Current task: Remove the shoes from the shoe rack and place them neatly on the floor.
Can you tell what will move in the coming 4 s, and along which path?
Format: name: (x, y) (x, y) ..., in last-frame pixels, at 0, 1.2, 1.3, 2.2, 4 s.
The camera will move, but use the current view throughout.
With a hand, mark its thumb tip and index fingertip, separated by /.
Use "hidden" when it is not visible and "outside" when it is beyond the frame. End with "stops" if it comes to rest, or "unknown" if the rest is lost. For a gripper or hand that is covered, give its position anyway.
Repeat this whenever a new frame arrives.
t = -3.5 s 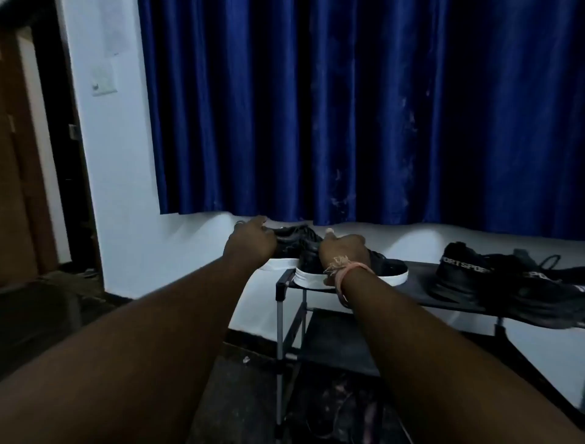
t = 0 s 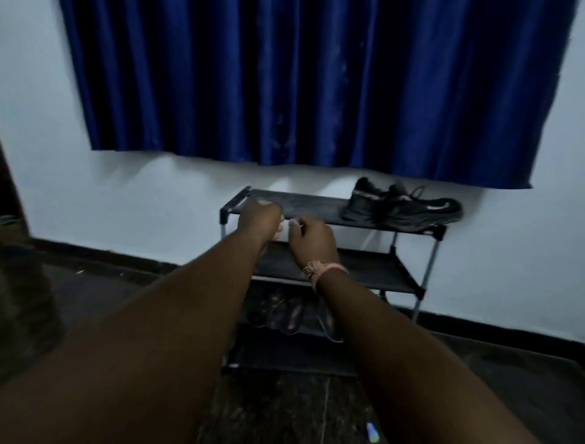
black sport shoe with white stripes: (370, 204) (374, 188) (371, 182) (85, 308) (118, 435)
black sport shoe with white stripes: (419, 210) (405, 213) (400, 205) (170, 292) (159, 435)
left hand: (281, 212)/(287, 215) (353, 184)/(352, 185) (349, 175)/(347, 174) (70, 320)/(74, 315) (197, 353)/(202, 359)
right hand: (294, 224)/(293, 234) (413, 210)/(419, 213) (414, 203)/(419, 207) (191, 308)/(195, 283) (245, 347)/(242, 351)

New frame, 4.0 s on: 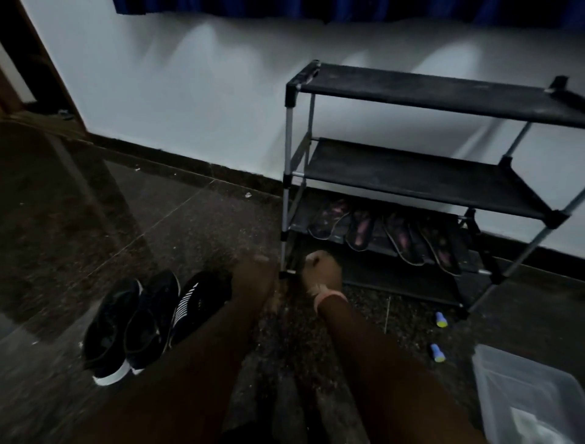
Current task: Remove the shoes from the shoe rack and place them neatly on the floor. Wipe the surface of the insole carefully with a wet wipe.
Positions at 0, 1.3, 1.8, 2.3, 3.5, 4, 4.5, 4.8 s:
dark insole with pink stains: (329, 219) hidden hidden hidden (278, 346) stops
dark insole with pink stains: (360, 229) (325, 317) hidden hidden (304, 350) stops
dark insole with pink stains: (404, 239) (404, 239) (404, 239) (404, 239) (372, 371) (378, 372) stops
dark insole with pink stains: (441, 249) (441, 249) (441, 249) (441, 249) hidden (410, 393) stops
white wet wipe: hidden outside outside outside outside outside (544, 431) (543, 417)
right hand: (312, 260)/(308, 263) (329, 360)/(331, 357) unknown

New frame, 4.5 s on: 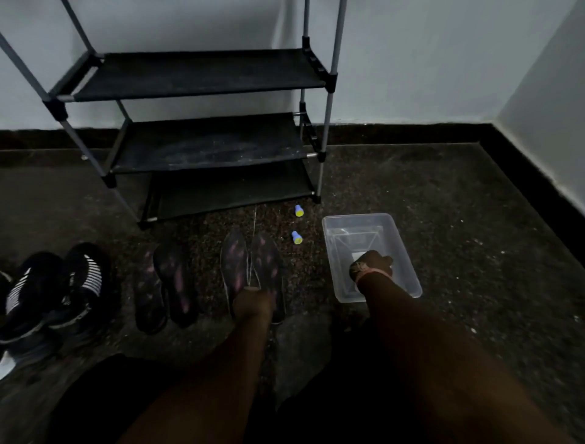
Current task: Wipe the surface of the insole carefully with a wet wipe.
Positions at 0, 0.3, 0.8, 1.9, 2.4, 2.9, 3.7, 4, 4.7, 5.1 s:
dark insole with pink stains: (268, 273) (267, 272) (272, 273) (192, 301) (190, 292) (198, 293) (213, 289) (201, 290) (192, 289) (192, 282)
white wet wipe: (362, 258) (356, 248) (344, 229) (239, 310) (244, 308) (255, 313) (254, 298) (209, 335) (210, 333) (220, 310)
left hand: (259, 287)/(259, 291) (282, 298)/(252, 293) (269, 308)/(273, 299) (232, 322)/(227, 306) (229, 316)/(224, 298) (230, 316)/(228, 300) (197, 301)/(230, 295) (197, 306)/(231, 301) (189, 307)/(222, 296) (190, 306)/(220, 294)
right hand: (357, 262)/(369, 260) (355, 255)/(368, 259) (341, 232)/(338, 235) (231, 323)/(236, 310) (251, 293)/(253, 301) (257, 287)/(255, 298) (247, 287)/(247, 287) (214, 352)/(205, 343) (211, 351)/(203, 333) (223, 327)/(217, 305)

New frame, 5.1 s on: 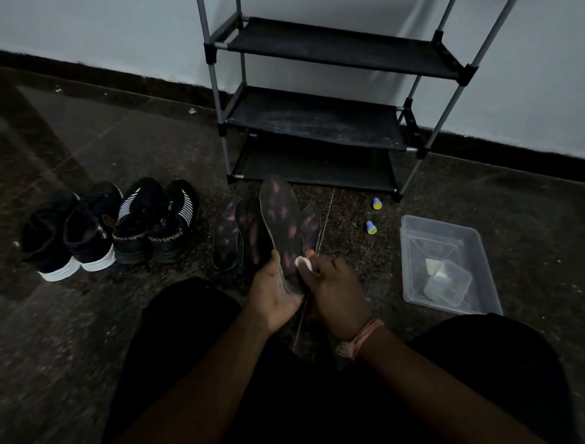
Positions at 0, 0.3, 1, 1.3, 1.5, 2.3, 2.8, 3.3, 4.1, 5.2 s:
dark insole with pink stains: (283, 231) (283, 228) (280, 244) (280, 240) (280, 245) (288, 241) (296, 246) (285, 250) (299, 249) (310, 250)
white wet wipe: (303, 264) (303, 263) (294, 281) (301, 277) (292, 286) (328, 289) (313, 285) (291, 292) (305, 270) (314, 267)
left hand: (276, 252)/(303, 250) (275, 254)/(303, 252) (275, 253)/(304, 254) (275, 255)/(304, 253) (274, 256)/(305, 257) (282, 253)/(310, 256) (291, 262)/(317, 260) (273, 252)/(314, 262) (285, 260)/(320, 264) (293, 262)/(321, 261)
right hand: (306, 278)/(302, 259) (307, 282)/(302, 260) (296, 307)/(286, 281) (304, 306)/(293, 277) (295, 315)/(282, 287) (327, 267)/(320, 267) (310, 278)/(305, 274) (292, 293)/(286, 296) (309, 270)/(305, 274) (320, 272)/(313, 272)

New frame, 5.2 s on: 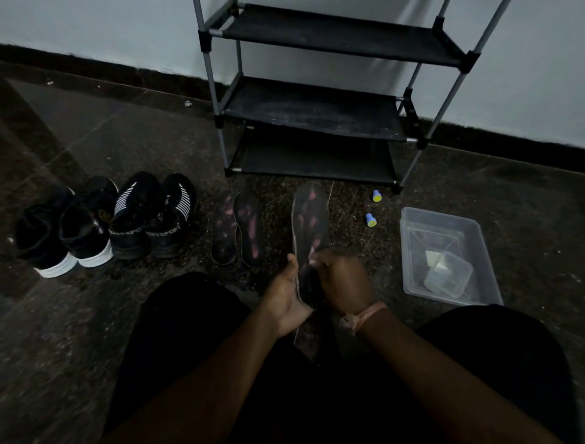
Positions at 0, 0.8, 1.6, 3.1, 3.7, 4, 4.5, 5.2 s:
dark insole with pink stains: (310, 243) (311, 245) (300, 245) (296, 241) (288, 247) (294, 246) (303, 248) (306, 252)
white wet wipe: (314, 260) (305, 266) (294, 293) (311, 276) (293, 287) (294, 283) (316, 259) hidden
left hand: (293, 255)/(321, 254) (292, 259)/(322, 258) (284, 252)/(311, 258) (283, 247)/(319, 251) (280, 249)/(320, 258) (284, 252)/(320, 259) (290, 251)/(319, 254) (291, 259)/(322, 264)
right hand: (320, 265)/(313, 265) (306, 276)/(304, 282) (295, 296)/(296, 303) (301, 274)/(318, 261) (292, 293)/(291, 297) (299, 293)/(298, 297) (322, 263)/(322, 270) (299, 291)/(299, 290)

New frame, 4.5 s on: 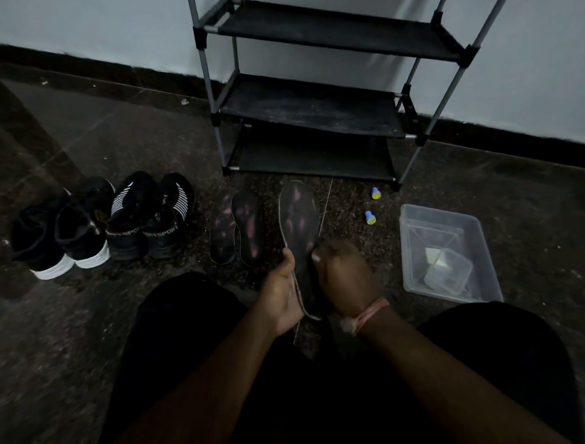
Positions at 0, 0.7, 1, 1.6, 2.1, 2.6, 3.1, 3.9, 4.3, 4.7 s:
dark insole with pink stains: (302, 247) (305, 251) (307, 253) (313, 255) (314, 264) (302, 255) (298, 271) stops
white wet wipe: (315, 257) hidden hidden (304, 277) (326, 253) (324, 261) (311, 263) (313, 257) (312, 263) (298, 275)
left hand: (289, 250)/(319, 252) (290, 258)/(322, 263) (292, 258)/(323, 263) (297, 260)/(325, 268) (303, 263)/(331, 272) (291, 254)/(315, 251) (269, 247)/(318, 252) (272, 246)/(320, 249) (271, 245)/(322, 250) (278, 250)/(316, 258)
right hand: (321, 262)/(321, 269) (298, 290)/(299, 289) (304, 291)/(306, 293) (308, 286)/(310, 293) (330, 256)/(330, 265) (325, 260)/(319, 265) (312, 267)/(315, 277) (315, 261)/(318, 272) (314, 263)/(314, 270) (296, 281)/(299, 290)

